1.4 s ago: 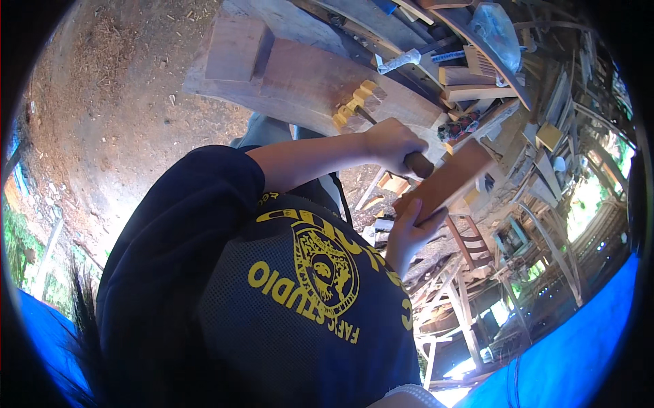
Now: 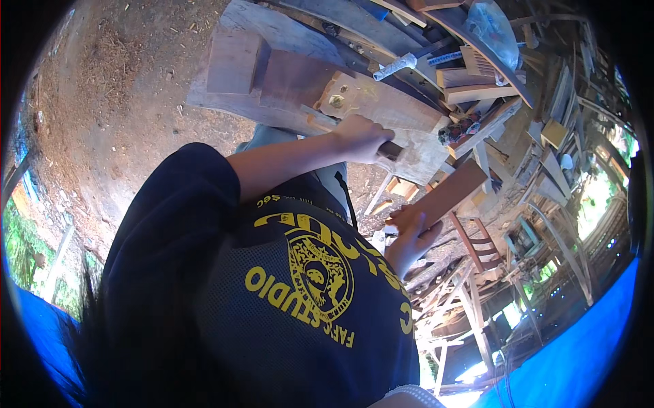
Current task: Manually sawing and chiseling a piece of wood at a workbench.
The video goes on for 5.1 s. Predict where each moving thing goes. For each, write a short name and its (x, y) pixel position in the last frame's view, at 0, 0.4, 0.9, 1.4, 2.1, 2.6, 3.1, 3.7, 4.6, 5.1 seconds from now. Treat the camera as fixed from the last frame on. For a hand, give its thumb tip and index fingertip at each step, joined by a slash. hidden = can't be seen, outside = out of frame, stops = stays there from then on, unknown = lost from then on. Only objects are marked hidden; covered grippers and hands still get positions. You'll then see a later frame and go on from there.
wooden-handled chisel: (378, 144) (347, 100) (359, 89) (335, 69) (359, 104) (360, 110) (377, 93) (346, 79) stops
reddish wooden block mallet: (441, 197) (426, 184) (412, 180) (417, 170) (439, 191) (439, 182) (438, 175) (425, 179) (418, 188) (417, 188)
left hand: (377, 155)/(380, 143) (350, 116)/(342, 82) (360, 107)/(359, 74) (347, 81)/(334, 68) (378, 107)/(372, 103) (376, 112)/(370, 111) (388, 98)/(387, 86) (360, 51)/(350, 49) (364, 46)/(348, 44) (366, 48)/(352, 48)
right hand: (422, 213)/(430, 210) (405, 204)/(411, 204) (392, 201)/(398, 204) (397, 190)/(402, 193) (423, 204)/(424, 206) (425, 197)/(426, 196) (423, 193)/(424, 195) (408, 196)/(413, 198) (403, 203)/(405, 204) (403, 203)/(404, 204)

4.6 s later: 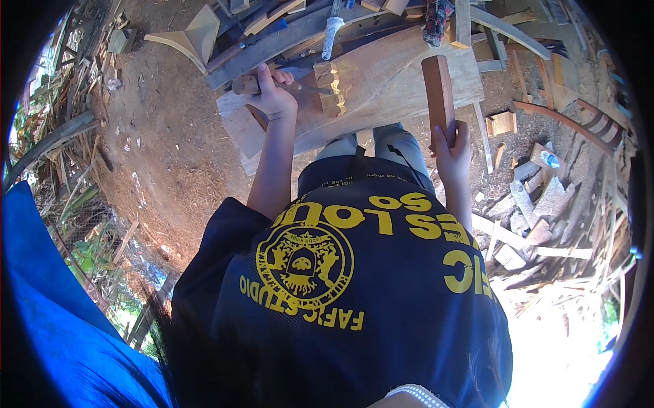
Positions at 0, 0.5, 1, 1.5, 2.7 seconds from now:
wooden-handled chisel: (279, 86) (278, 85) (281, 84) (284, 90) (283, 99)
reddish wooden block mallet: (439, 102) (439, 103) (440, 105) (431, 111) (419, 116)
left hand: (261, 63)/(258, 71) (263, 63)/(260, 71) (266, 61)/(260, 68) (281, 69)/(274, 75) (286, 82)/(276, 86)
right hand: (437, 127)/(446, 127) (437, 127)/(445, 128) (438, 131)/(447, 130) (432, 135)/(440, 134) (423, 134)/(425, 138)

